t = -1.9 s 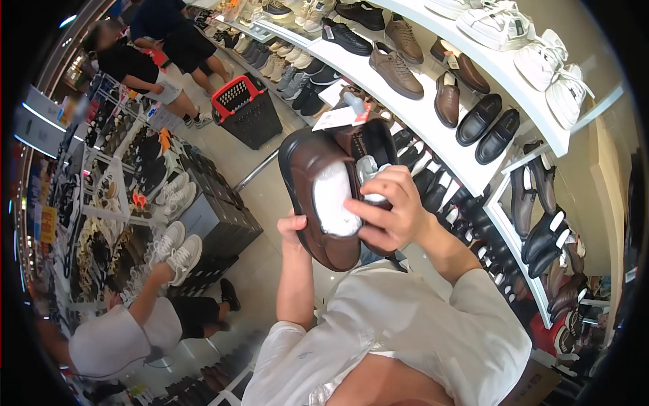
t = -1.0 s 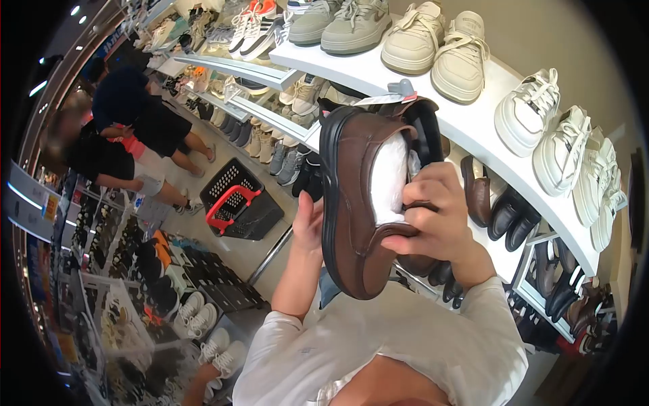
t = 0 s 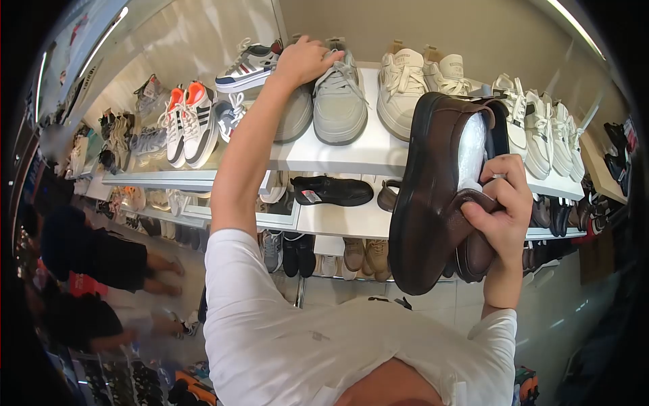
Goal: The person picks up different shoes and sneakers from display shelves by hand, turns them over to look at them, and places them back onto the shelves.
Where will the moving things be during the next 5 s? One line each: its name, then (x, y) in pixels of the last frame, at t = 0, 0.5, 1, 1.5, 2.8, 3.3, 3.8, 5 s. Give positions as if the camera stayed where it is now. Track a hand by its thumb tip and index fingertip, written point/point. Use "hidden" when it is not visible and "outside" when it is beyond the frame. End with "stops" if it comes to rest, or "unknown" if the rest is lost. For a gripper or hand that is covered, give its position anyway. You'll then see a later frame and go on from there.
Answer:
pair of brown leather loafers: (446, 188) (454, 163) (313, 81) (305, 107) hidden (315, 93) stops
grey sneaker: (292, 107) (267, 113) (155, 219) (95, 183) (516, 341) (545, 346) (497, 275) (565, 279)
grey sneaker with price tag: (339, 96) (311, 91) (178, 179) (161, 231) (468, 325) (469, 324) (516, 333) (555, 322)
left hand: (343, 56)/(326, 56) (284, 31)/(278, 44) (103, 130)/(115, 147) (95, 229)/(104, 229) outside outside/(555, 357) (489, 277)/(495, 273) (552, 283)/(570, 271)
right hand: (458, 209)/(489, 201) (476, 146)/(497, 155) (278, 42)/(299, 32) (282, 78)/(311, 53) (454, 354)/(420, 290) (466, 382)/(449, 331) (522, 370)/(522, 334) (557, 343)/(562, 320)

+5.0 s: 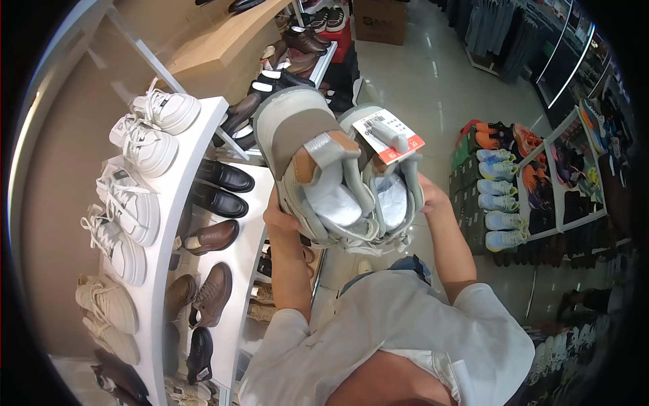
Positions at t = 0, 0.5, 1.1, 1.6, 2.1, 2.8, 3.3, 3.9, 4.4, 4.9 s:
grey sneaker: (312, 167) (347, 134) (385, 96) (352, 57) (244, 34) (177, 41) (185, 45) (194, 39) stops
grey sneaker with price tag: (385, 173) (403, 144) (425, 87) (392, 46) (305, 4) (216, 11) (208, 20) stops
left hand: (292, 221)/(299, 161) (324, 134)/(349, 119) (371, 95)/(383, 92) (345, 56)/(349, 48) (217, 35)/(252, 12) (161, 42)/(170, 36) (171, 41)/(172, 50) (213, 13)/(190, 15) (286, 13)/(281, 7) outside
right hand: (409, 201)/(381, 174) (430, 143)/(412, 139) (451, 82)/(433, 77) (415, 43)/(389, 45) outside outside/(210, 6) (207, 4)/(204, 12) (214, 2)/(213, 10) outside outside

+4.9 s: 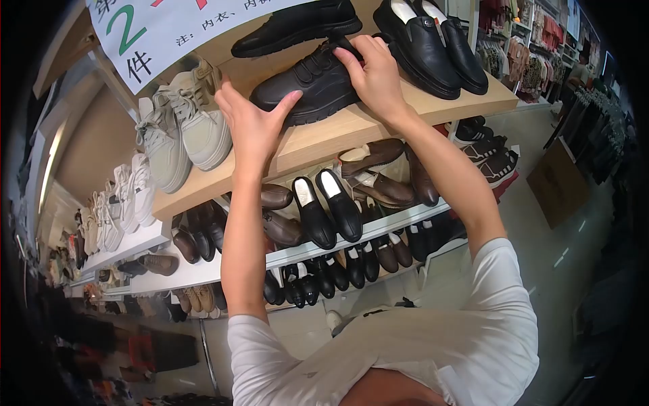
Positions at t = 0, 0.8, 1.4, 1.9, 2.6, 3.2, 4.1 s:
black lace-up shoe with price tag: (309, 86) (293, 90) (295, 99) (307, 172) (261, 392) outside outside
black lace-up shoe: (296, 28) (293, 30) (297, 28) (355, 98) (278, 315) (273, 381) (279, 383)
left hand: (296, 94)/(231, 77) (260, 81)/(266, 72) (237, 88)/(258, 71) (255, 193)/(306, 137) outside/(244, 363) outside outside
right hand: (337, 53)/(348, 50) outside (319, 6)/outside (392, 127)/(438, 96) (336, 382)/(356, 353) outside/(294, 403) (272, 403)/(271, 380)

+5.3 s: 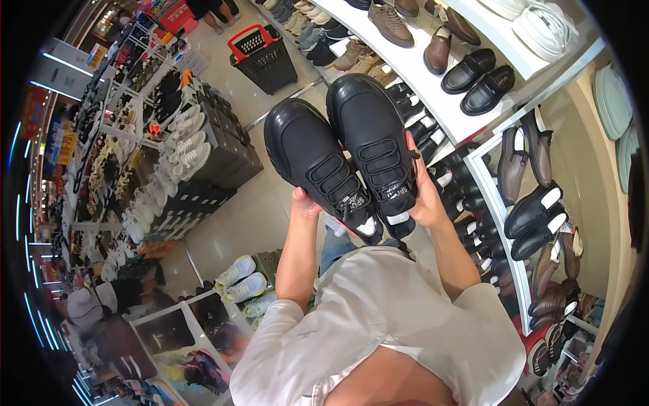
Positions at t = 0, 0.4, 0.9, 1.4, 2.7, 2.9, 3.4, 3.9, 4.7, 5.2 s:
black lace-up shoe with price tag: (319, 171) (284, 130) (262, 112) (262, 80) (285, 10) (295, 11) (304, 21) (307, 23) (324, 34) outside
black lace-up shoe: (375, 147) (319, 109) (275, 82) (265, 43) outside outside (335, 3) (339, 7) (351, 8) outside
left hand: (298, 193)/(332, 148) (255, 135)/(285, 113) (235, 112)/(259, 99) (250, 93)/(251, 71) outside outside outside outside outside outside
right hand: (389, 201)/(404, 136) (320, 136)/(333, 103) (257, 111)/(275, 91) (272, 55)/(272, 39) outside outside (309, 8)/outside (317, 12)/(317, 5) (331, 8)/(331, 1) outside

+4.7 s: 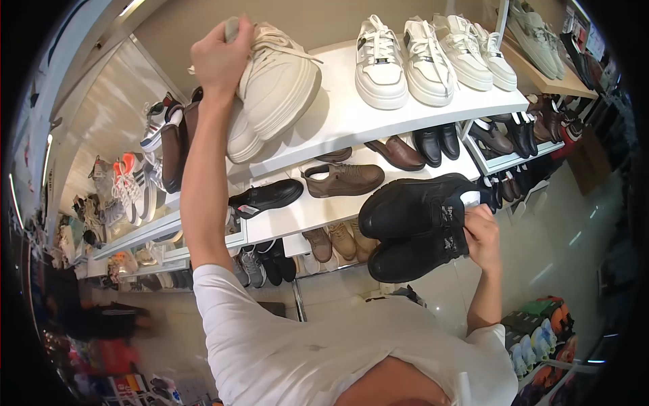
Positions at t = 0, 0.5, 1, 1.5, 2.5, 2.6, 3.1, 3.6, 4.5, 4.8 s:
black lace-up shoe with price tag: (418, 254) (415, 214) (294, 105) (303, 103) (300, 88) stops
black lace-up shoe: (416, 208) (354, 173) (246, 117) (253, 113) (254, 107) stops
beige sneaker: (243, 132) (111, 205) (143, 310) (149, 301) (205, 263) (220, 253) (300, 245) (443, 285) (476, 291) (475, 288)
beige sneaker with tag: (279, 86) (174, 251) (222, 347) (222, 331) (292, 264) (306, 253) (366, 280) (461, 267) (491, 300) (497, 297)
left hand: (247, 17)/(245, 31) (77, 259)/(82, 247) (159, 362)/(164, 359) (163, 336)/(170, 350) (278, 303)/(260, 321) (301, 307)/(278, 318) (376, 272)/(350, 264) (509, 332)/(518, 326) (474, 269)/(482, 265) (474, 262)/(489, 263)
right hand: (461, 228)/(463, 222) (426, 140)/(415, 132) (267, 55)/(268, 58) (232, 79)/(259, 68) (325, 248)/(278, 266) (317, 262)/(295, 258) (387, 279)/(351, 261) (458, 299)/(433, 284) (518, 291)/(507, 283) (517, 291)/(509, 283)

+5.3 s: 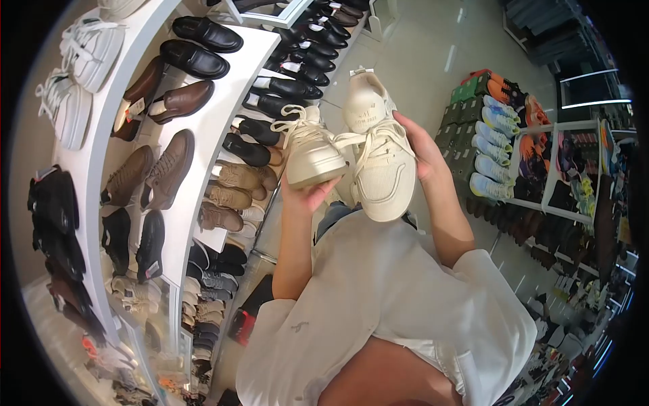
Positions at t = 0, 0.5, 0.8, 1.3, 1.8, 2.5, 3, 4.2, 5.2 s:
beige sneaker: (310, 150) (317, 146) (320, 153) (332, 133) (392, 75) (433, 33) outside outside hidden
beige sneaker with tag: (379, 147) (393, 141) (388, 151) (398, 135) (443, 84) (489, 16) outside outside hidden
left hand: (292, 155)/(314, 142) (303, 144)/(326, 142) (295, 137)/(343, 139) (305, 114)/(331, 112) (364, 51)/(405, 55) (414, 11)/(431, 19) outside outside unknown
right hand: (396, 114)/(375, 117) (409, 130)/(385, 126) (409, 133)/(384, 128) (418, 117)/(395, 110) (464, 70)/(445, 63) (485, 20)/(492, 19) outside outside unknown

